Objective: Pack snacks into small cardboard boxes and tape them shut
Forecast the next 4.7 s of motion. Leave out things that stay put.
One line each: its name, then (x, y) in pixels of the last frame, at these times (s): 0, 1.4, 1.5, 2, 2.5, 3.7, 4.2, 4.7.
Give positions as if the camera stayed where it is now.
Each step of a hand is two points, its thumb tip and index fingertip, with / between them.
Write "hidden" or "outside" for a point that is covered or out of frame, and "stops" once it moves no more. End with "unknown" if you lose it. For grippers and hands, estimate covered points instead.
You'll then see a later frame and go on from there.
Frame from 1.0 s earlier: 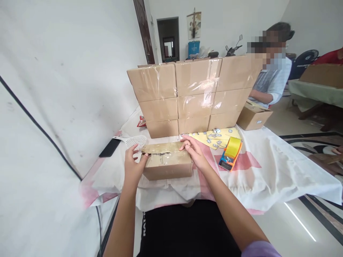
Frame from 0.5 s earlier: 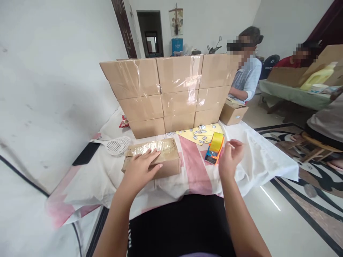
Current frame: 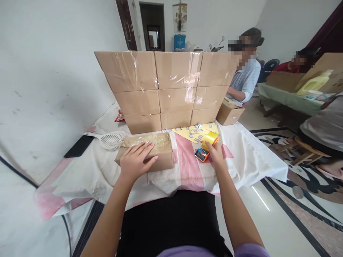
orange and blue tape dispenser with yellow roll: (207, 146) (196, 160) (196, 162) (199, 163) (198, 163) (200, 166) (200, 166) (204, 167)
left hand: (155, 156)/(154, 146) (187, 182)/(187, 191) (187, 183)/(188, 191) (188, 189)/(192, 187) (185, 187)/(189, 187) (183, 187)/(188, 181) (185, 192)/(189, 183) (188, 194)/(187, 189)

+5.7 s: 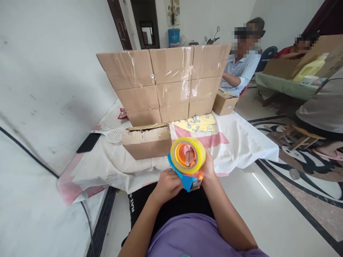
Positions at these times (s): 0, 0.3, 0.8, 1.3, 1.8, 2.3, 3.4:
strip of clear tape: hidden hidden (115, 143) (151, 149) (141, 129) (145, 132) (145, 133)
left hand: (189, 184)/(183, 191) (115, 159)/(122, 164) (119, 146)/(127, 147) (153, 149)/(157, 156) (138, 139)/(140, 137) (139, 137)/(140, 129) (143, 141)/(148, 139)

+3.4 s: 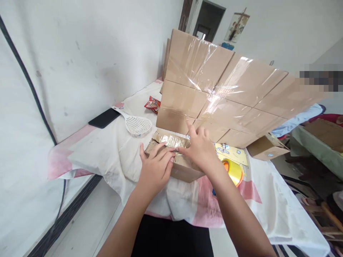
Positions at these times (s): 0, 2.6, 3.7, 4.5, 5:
small cardboard box: (175, 156) (159, 154) stops
strip of clear tape: (176, 148) (171, 160) stops
left hand: (171, 159)/(177, 157) (162, 166)/(160, 155) (162, 170)/(162, 155) (164, 171)/(164, 157) (162, 172)/(160, 158)
right hand: (179, 146)/(186, 125) (196, 172)/(195, 176) (192, 184)/(197, 174) (204, 163)/(202, 159) (199, 175)/(195, 174)

